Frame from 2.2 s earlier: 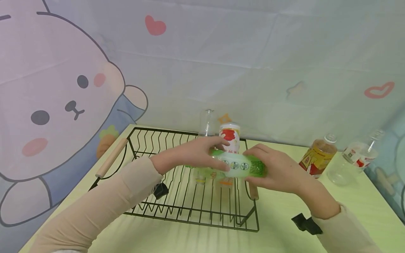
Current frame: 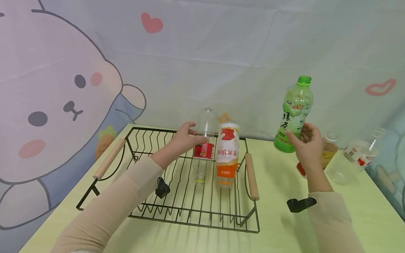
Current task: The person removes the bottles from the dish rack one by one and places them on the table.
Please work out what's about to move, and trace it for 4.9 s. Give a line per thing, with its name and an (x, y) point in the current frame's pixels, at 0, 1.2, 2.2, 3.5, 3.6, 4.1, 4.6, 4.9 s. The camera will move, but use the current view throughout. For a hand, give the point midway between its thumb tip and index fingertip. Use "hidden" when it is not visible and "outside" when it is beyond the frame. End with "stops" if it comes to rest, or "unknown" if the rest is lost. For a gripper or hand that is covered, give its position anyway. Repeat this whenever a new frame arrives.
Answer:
clear cola bottle with red label and yellow neck ring: (204, 146) (204, 146) (204, 147) (204, 147) (204, 146) (203, 141) (203, 136) (203, 133)

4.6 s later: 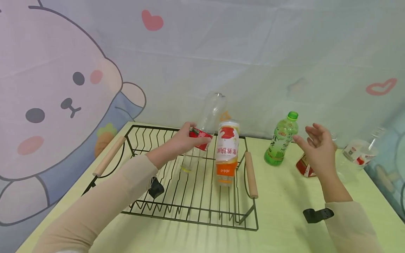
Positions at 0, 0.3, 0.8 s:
right hand: (297, 128) (296, 125) (285, 120)

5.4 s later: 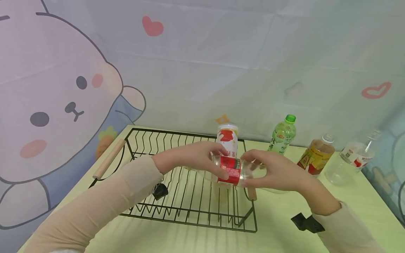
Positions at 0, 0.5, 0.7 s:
clear cola bottle with red label and yellow neck ring: (235, 172) (247, 167) (253, 164)
left hand: (225, 164) (221, 156) (220, 153)
right hand: (237, 170) (248, 166) (253, 163)

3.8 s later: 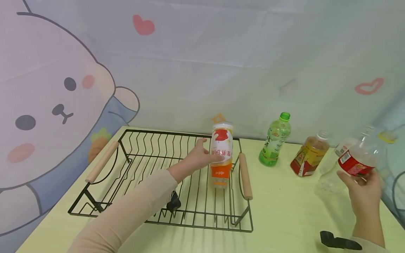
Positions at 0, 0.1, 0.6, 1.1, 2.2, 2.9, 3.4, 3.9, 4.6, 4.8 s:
clear cola bottle with red label and yellow neck ring: (352, 165) (353, 167) (348, 170) (342, 168) (339, 167) (335, 167) (335, 175) stops
orange and white drink bottle: (221, 155) (221, 155) (221, 155) (221, 155) (221, 154) (222, 154) (224, 153) (223, 150) (225, 138) (227, 138)
left hand: (213, 146) (213, 146) (214, 149) (216, 151) (218, 154) (219, 154) (220, 154) (218, 151) (216, 140) (218, 140)
right hand: (336, 164) (336, 165) (332, 168) (334, 169) (335, 168) (341, 165) (367, 169) (375, 151) (345, 133) (330, 132)

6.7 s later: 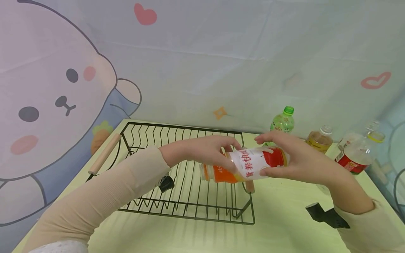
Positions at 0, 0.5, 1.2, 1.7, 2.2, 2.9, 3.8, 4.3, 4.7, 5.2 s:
orange and white drink bottle: hidden (243, 166) (244, 169) (246, 168) (252, 159) (287, 144) (304, 145) (308, 148) (308, 151) (305, 154)

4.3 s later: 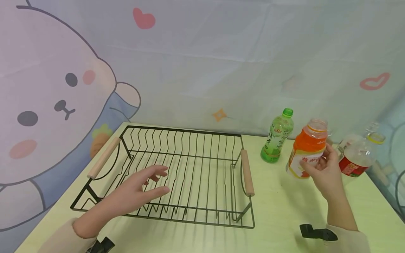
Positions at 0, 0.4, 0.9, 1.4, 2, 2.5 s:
orange and white drink bottle: (308, 150) (308, 153) (305, 156) (302, 160) stops
left hand: (170, 174) (166, 181) (170, 198) (170, 204) stops
right hand: (303, 149) (301, 152) (298, 155) (296, 157) stops

